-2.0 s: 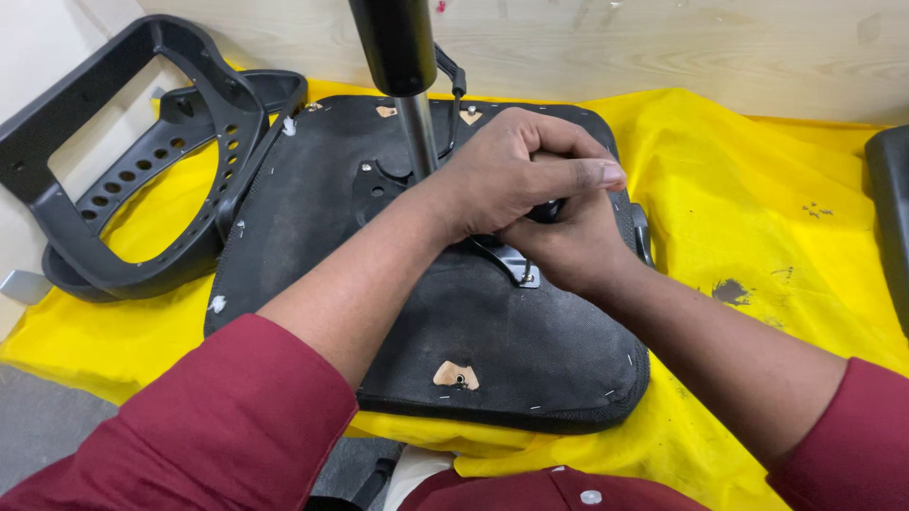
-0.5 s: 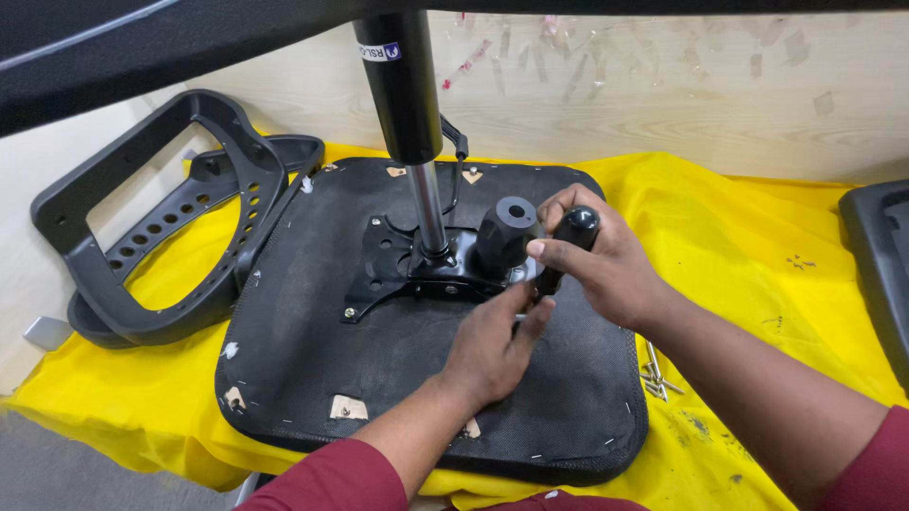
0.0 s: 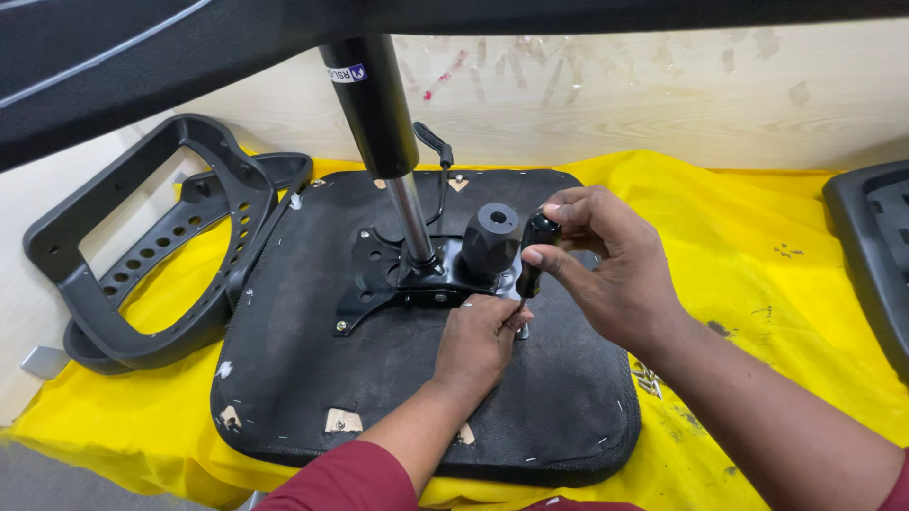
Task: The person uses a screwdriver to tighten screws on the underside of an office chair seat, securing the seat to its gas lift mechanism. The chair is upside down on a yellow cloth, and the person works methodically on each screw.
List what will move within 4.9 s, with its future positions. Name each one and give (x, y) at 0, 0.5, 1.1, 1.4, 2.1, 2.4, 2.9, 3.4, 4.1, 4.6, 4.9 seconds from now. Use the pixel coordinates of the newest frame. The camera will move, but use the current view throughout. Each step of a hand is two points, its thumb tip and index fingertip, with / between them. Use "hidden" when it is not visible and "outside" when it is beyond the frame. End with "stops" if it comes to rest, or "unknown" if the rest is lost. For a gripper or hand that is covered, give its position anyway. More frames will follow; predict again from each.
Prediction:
black-handled screwdriver: (535, 251) (534, 262) (526, 268) (529, 259) (526, 265) (533, 258) (534, 255) (543, 256) (532, 262) stops
left hand: (528, 313)/(527, 312) (532, 315)/(525, 315) (536, 318)/(518, 320) (533, 321)/(520, 318) (527, 325)/(524, 311) stops
right hand: (528, 257)/(552, 217) (530, 255)/(556, 234) (532, 258)/(528, 225) (515, 260)/(534, 224) (537, 256)/(527, 219) (517, 243)/(544, 210) (531, 251)/(546, 215) (537, 256)/(558, 216) (531, 262)/(536, 229) (532, 253)/(545, 215) (525, 258)/(544, 213)

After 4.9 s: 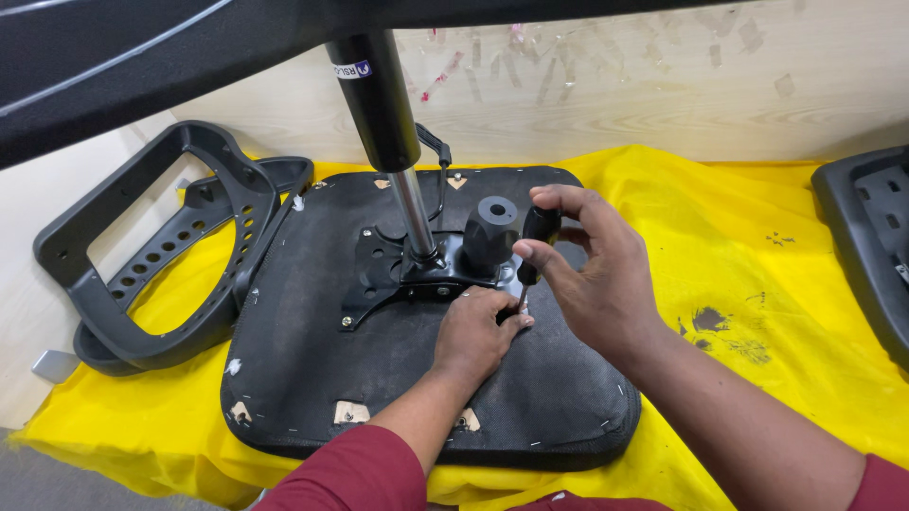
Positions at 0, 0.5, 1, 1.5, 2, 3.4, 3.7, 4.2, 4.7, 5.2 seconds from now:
left hand: (531, 321)/(519, 310) (529, 321)/(521, 310) (528, 320)/(520, 311) (531, 320)/(521, 309) (530, 321)/(520, 310) (522, 325)/(517, 317) (524, 323)/(518, 316) (525, 323)/(519, 310) (482, 282)/(484, 272) (473, 273)/(479, 275)
right hand: (528, 249)/(545, 204) (535, 241)/(538, 203) (528, 250)/(538, 212) (545, 238)/(551, 202) (540, 243)/(557, 208) (518, 255)/(542, 213) (525, 250)/(528, 213) (527, 253)/(549, 210) (539, 243)/(553, 208) (526, 242)/(540, 207)

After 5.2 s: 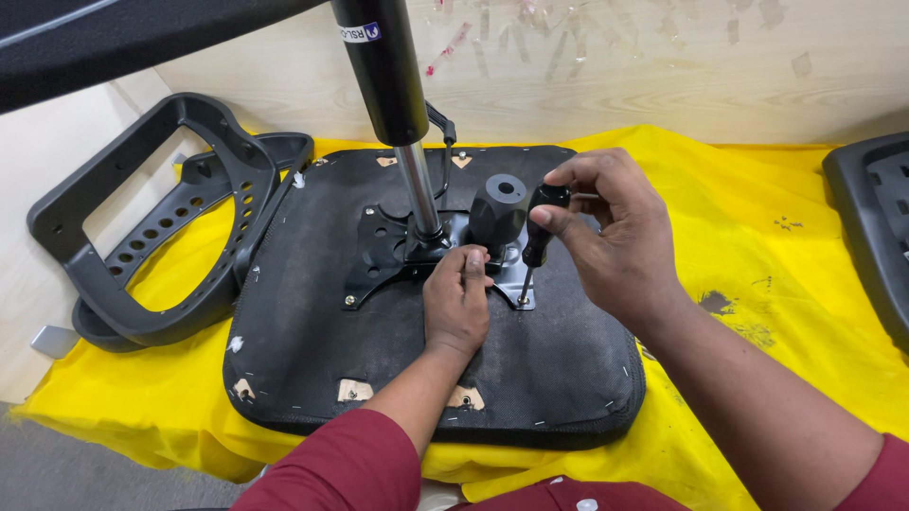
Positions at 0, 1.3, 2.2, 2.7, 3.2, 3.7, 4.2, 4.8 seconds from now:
black-handled screwdriver: (540, 230) (539, 225) (534, 221) (536, 219) (542, 226) (543, 224) (542, 220) (514, 224)
left hand: (479, 249)/(485, 253) (483, 249)/(486, 255) (509, 278)/(516, 266) (532, 298)/(525, 290) (534, 302)/(524, 292) (529, 305)/(524, 293) stops
right hand: (537, 216)/(553, 180) (529, 222)/(560, 182) (525, 218)/(549, 171) (535, 221)/(554, 178) (533, 221)/(558, 179) (538, 221)/(557, 177) (562, 212)/(552, 171) (525, 233)/(546, 179)

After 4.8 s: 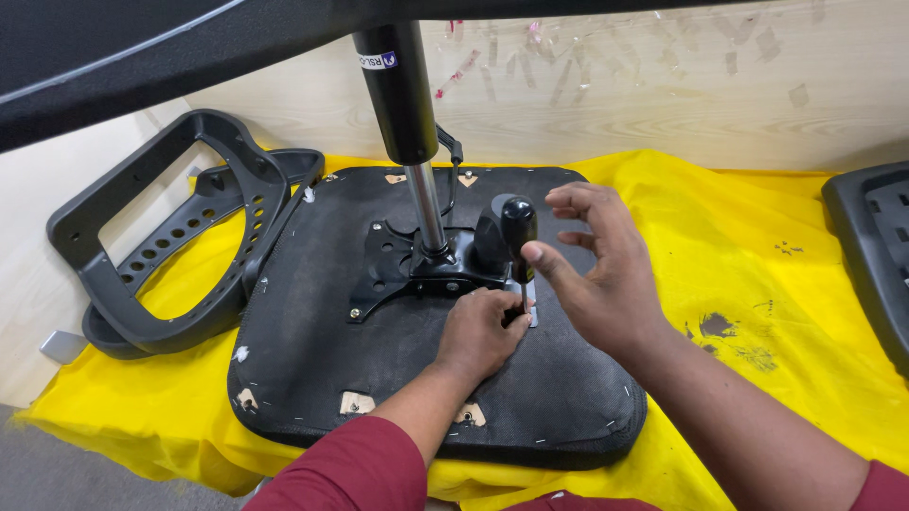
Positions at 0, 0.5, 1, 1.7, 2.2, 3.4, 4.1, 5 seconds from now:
black-handled screwdriver: (520, 241) (496, 257) (545, 240) (551, 238) (552, 240) (558, 242) (554, 236) (547, 237)
right hand: (530, 250)/(552, 199) (502, 274)/(501, 202) (543, 238)/(552, 189) (560, 227)/(565, 184) (568, 232)/(567, 193) (550, 233)/(568, 198) (560, 231)/(570, 187) (550, 239)/(565, 189)

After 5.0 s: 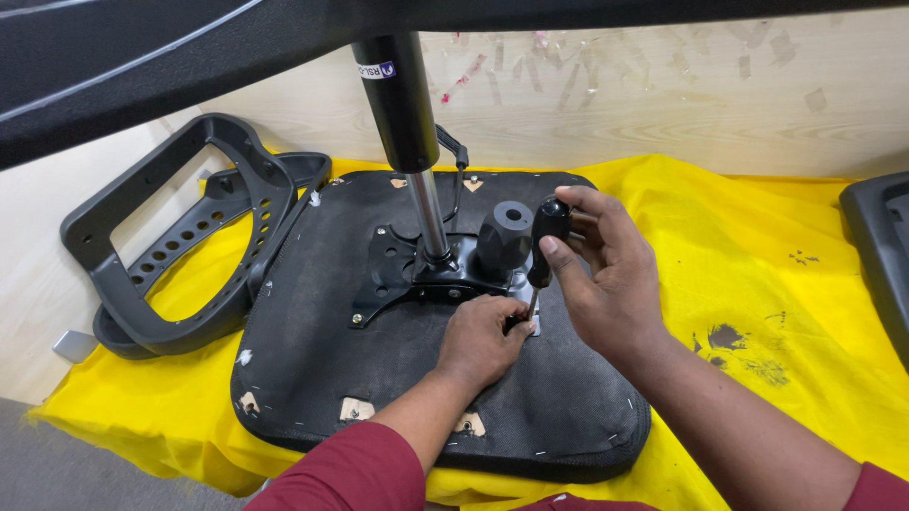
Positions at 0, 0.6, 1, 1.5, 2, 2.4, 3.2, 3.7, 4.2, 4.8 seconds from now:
black-handled screwdriver: (545, 244) (550, 243) (545, 247) (542, 244) (540, 247) (525, 255) (543, 240) (532, 248) (544, 255) (548, 256)
left hand: (534, 326)/(528, 317) (535, 323)/(530, 312) (532, 315)/(530, 303) (537, 325)/(527, 307) (509, 309)/(516, 278) (514, 241)/(525, 206) (547, 268)/(530, 223) (544, 286)/(518, 240) (532, 335)/(523, 319) (531, 329)/(517, 322)
right hand: (547, 247)/(562, 197) (563, 236)/(557, 196) (551, 240)/(553, 200) (547, 240)/(562, 202) (561, 238)/(554, 204) (534, 247)/(538, 213) (531, 256)/(548, 216) (547, 241)/(534, 206) (540, 243)/(553, 211) (545, 251)/(558, 223)

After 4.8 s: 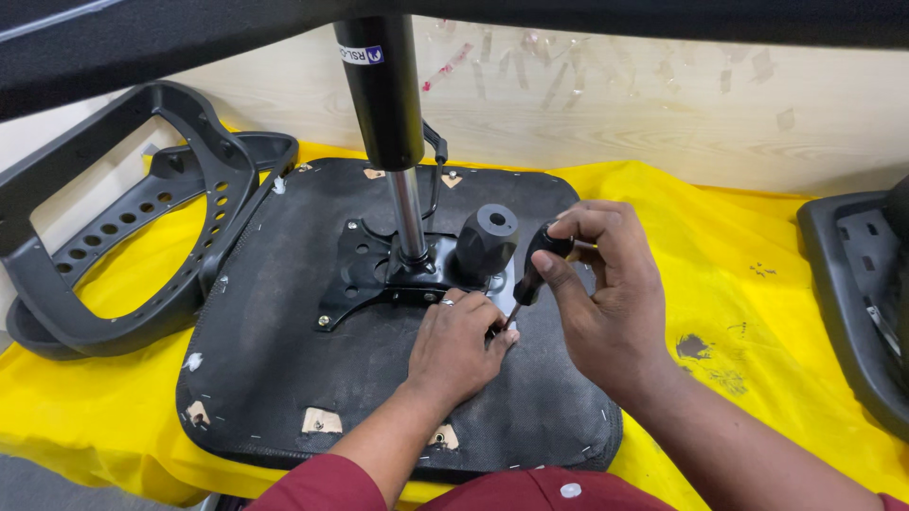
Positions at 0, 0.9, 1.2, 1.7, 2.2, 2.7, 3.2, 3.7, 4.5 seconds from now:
left hand: (514, 337)/(499, 330) (507, 335)/(503, 324) (510, 330)/(507, 322) (515, 328)/(498, 328) (514, 328)/(512, 321) (518, 329)/(513, 313) (523, 327)/(510, 321) (516, 322)/(516, 314) (523, 325)/(511, 324)
right hand: (540, 262)/(557, 233) (581, 273)/(589, 227) (560, 276)/(581, 233) (544, 280)/(570, 245) (540, 270)/(564, 222) (552, 262)/(561, 218) (534, 281)/(574, 246) (547, 274)/(571, 232) (541, 269)/(574, 231)

